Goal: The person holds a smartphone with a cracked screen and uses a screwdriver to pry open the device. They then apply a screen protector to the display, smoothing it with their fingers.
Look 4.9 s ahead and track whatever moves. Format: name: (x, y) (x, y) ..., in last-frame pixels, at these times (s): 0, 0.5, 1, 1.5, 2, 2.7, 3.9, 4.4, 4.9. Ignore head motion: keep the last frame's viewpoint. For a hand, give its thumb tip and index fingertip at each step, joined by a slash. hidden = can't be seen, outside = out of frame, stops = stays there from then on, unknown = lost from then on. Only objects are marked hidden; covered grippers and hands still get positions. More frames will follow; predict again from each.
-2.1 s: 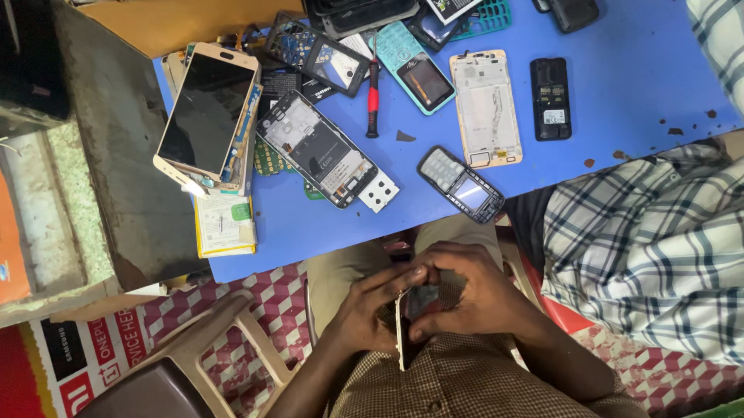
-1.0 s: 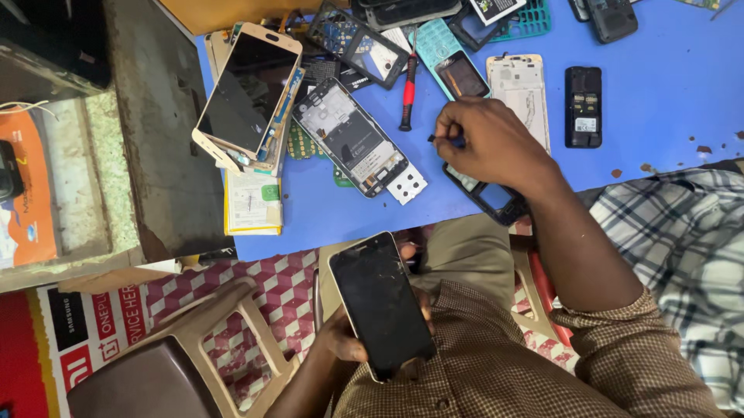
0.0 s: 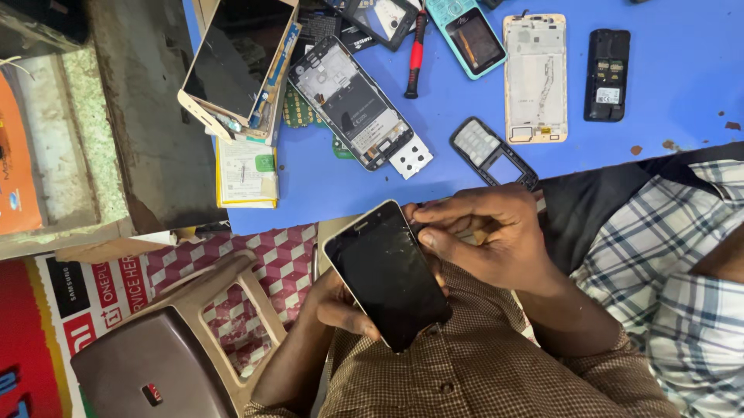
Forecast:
smartphone with cracked black screen: (387, 276) (399, 273) (409, 276) (385, 269) (404, 267) (394, 15) outside outside (452, 28)
small dark pry pick: (416, 226) (415, 226) (416, 224) (441, 211) (436, 213) hidden outside hidden hidden
left hand: (373, 339)/(430, 263) (403, 332)/(420, 255) (418, 334)/(430, 256) (356, 322)/(425, 236) (385, 326)/(440, 236) (340, 50)/(422, 49) outside outside outside
right hand: (432, 233)/(423, 213) (428, 234)/(426, 221) (427, 232)/(427, 219) (450, 215)/(449, 194) (445, 215)/(445, 202) (497, 18)/outside outside outside outside

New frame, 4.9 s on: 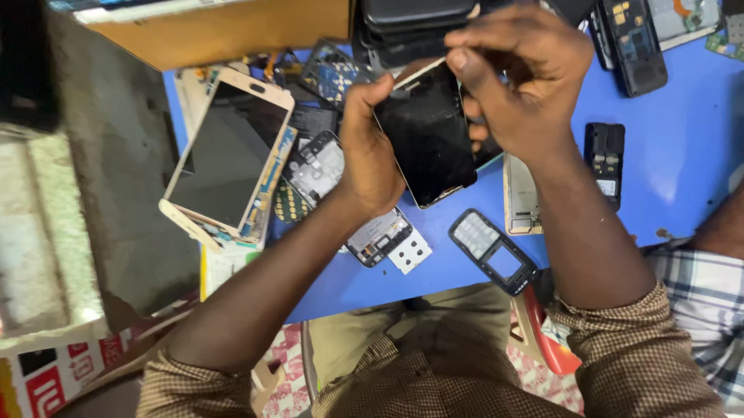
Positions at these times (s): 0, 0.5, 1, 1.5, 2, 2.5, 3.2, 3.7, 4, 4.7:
smartphone with cracked black screen: (427, 132) (428, 135) (433, 189) (427, 124) (429, 125) (428, 134) (422, 127) (421, 115) (422, 116) (423, 108)
left hand: (380, 77)/(458, 67) (378, 73)/(461, 63) (388, 133)/(444, 130) (380, 73)/(438, 66) (382, 63)/(449, 51) (400, 77)/(453, 59) (396, 80)/(406, 69) (384, 57)/(446, 49) (386, 61)/(449, 49) (389, 69)/(433, 43)
right hand: (460, 54)/(460, 49) (453, 50)/(453, 37) (452, 114)/(450, 99) (466, 57)/(456, 47) (463, 49)/(457, 29) (464, 57)/(464, 34) (465, 60)/(462, 35) (467, 37)/(465, 14) (460, 41)/(462, 17) (455, 38)/(464, 25)

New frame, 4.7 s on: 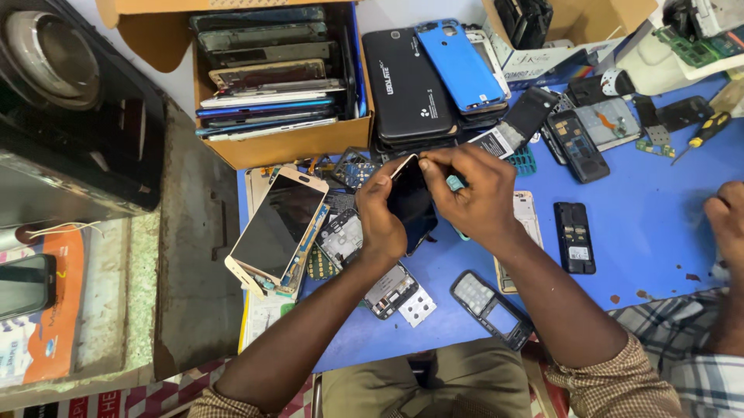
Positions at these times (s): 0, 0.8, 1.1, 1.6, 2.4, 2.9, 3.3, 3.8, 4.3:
smartphone with cracked black screen: (412, 203) (413, 203) (418, 201) (397, 190) (377, 181) (387, 187) (389, 188) (391, 192) (380, 178)
red and black screwdriver: hidden hidden hidden hidden (439, 229) (439, 229) (444, 225) (451, 219) (457, 214)
left hand: (386, 180)/(414, 163) (387, 176)/(413, 160) (393, 187)/(417, 164) (340, 160)/(396, 138) (311, 160)/(371, 128) (330, 157)/(386, 134) (339, 157)/(391, 140) (341, 159)/(395, 142) (315, 150)/(376, 126)
right hand: (426, 161)/(430, 154) (424, 160)/(428, 152) (427, 157)/(431, 149) (436, 164)/(444, 156) (557, 89)/(562, 89) (583, 93)/(582, 95) (549, 130)/(546, 107) (513, 115)/(524, 116) (413, 240)/(445, 215)

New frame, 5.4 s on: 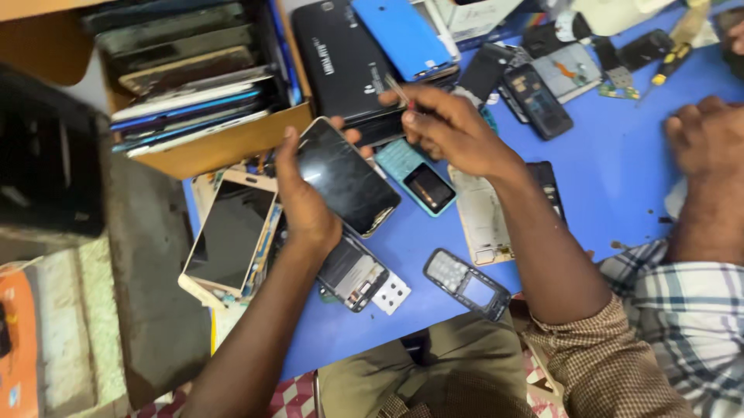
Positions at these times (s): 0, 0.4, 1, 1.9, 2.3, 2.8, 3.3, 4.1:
smartphone with cracked black screen: (346, 178) (340, 175) (344, 169) (359, 175) (342, 181) (334, 180) (321, 175) (341, 148)
red and black screwdriver: (412, 106) (393, 140) (386, 159) (385, 154) (368, 165) (361, 187) (354, 209) (402, 169)
left hand: (285, 129)/(338, 123) (276, 135)/(335, 121) (291, 141)/(330, 119) (279, 157)/(346, 122) (243, 149)/(323, 128) (242, 150)/(317, 130) (229, 154)/(292, 134) (368, 160)/(306, 99)
right hand: (411, 121)/(392, 102) (380, 150)/(358, 122) (362, 219)/(355, 161) (370, 218)/(352, 151) (387, 242)/(342, 167) (375, 236)/(351, 190) (382, 210)/(361, 195) (393, 151)/(405, 148)

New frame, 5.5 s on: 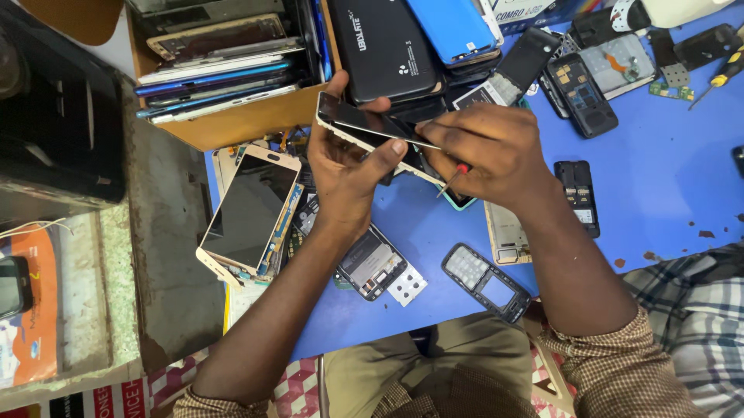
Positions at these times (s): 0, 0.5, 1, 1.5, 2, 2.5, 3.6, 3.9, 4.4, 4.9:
smartphone with cracked black screen: (381, 137) (379, 134) (380, 134) (386, 137) (391, 163) (387, 172) (377, 187) stops
red and black screwdriver: (462, 170) (460, 178) (460, 178) (466, 164) (471, 183) (499, 131) (463, 154) stops
left hand: (402, 145)/(342, 74) (401, 147)/(339, 74) (401, 148)/(341, 74) (402, 149)/(343, 76) (376, 175)/(379, 84) (352, 186)/(411, 90) (347, 216)/(417, 106) (348, 215)/(417, 101) (355, 221)/(418, 108) (357, 218)/(417, 100)
right hand: (433, 142)/(426, 131) (431, 143)/(425, 131) (430, 141)/(427, 132) (427, 147)/(428, 131) (406, 218)/(426, 146) (504, 130)/(461, 119) (446, 154)/(426, 142) stops

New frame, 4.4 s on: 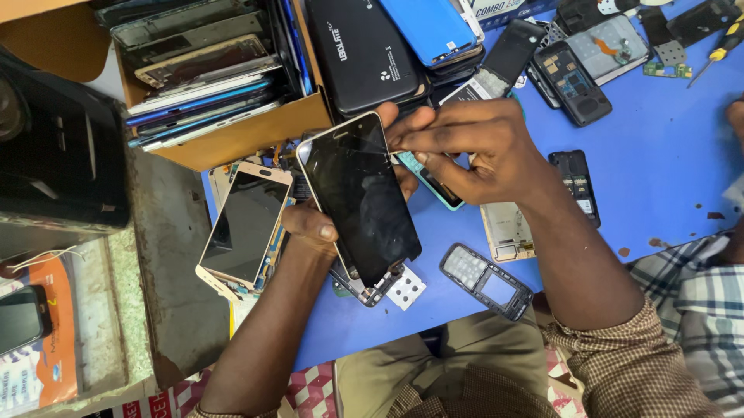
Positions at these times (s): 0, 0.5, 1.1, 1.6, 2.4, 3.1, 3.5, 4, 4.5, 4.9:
smartphone with cracked black screen: (358, 199) (360, 196) (363, 197) (364, 199) (371, 203) (394, 161) (392, 160) (387, 161) (380, 155) (378, 156)
red and black screwdriver: (442, 153) (443, 152) (445, 152) (446, 152) (446, 156) (457, 141) (450, 160) (449, 183) (435, 192) (432, 196)
left hand: (333, 233)/(389, 111) (335, 230)/(389, 103) (336, 233)/(389, 102) (338, 235)/(391, 109) (346, 238)/(394, 111) (427, 195)/(370, 96) (424, 191)/(366, 102) (427, 184)/(363, 106) (415, 173)/(347, 111) (410, 173)/(346, 113)
right hand: (424, 152)/(404, 143) (423, 151)/(408, 142) (424, 147)/(406, 140) (426, 148)/(407, 143) (425, 148)/(406, 144) (409, 183)/(412, 137) (403, 169)/(398, 145) (401, 165)/(399, 156) (396, 161)/(399, 153) (393, 163)/(402, 159)

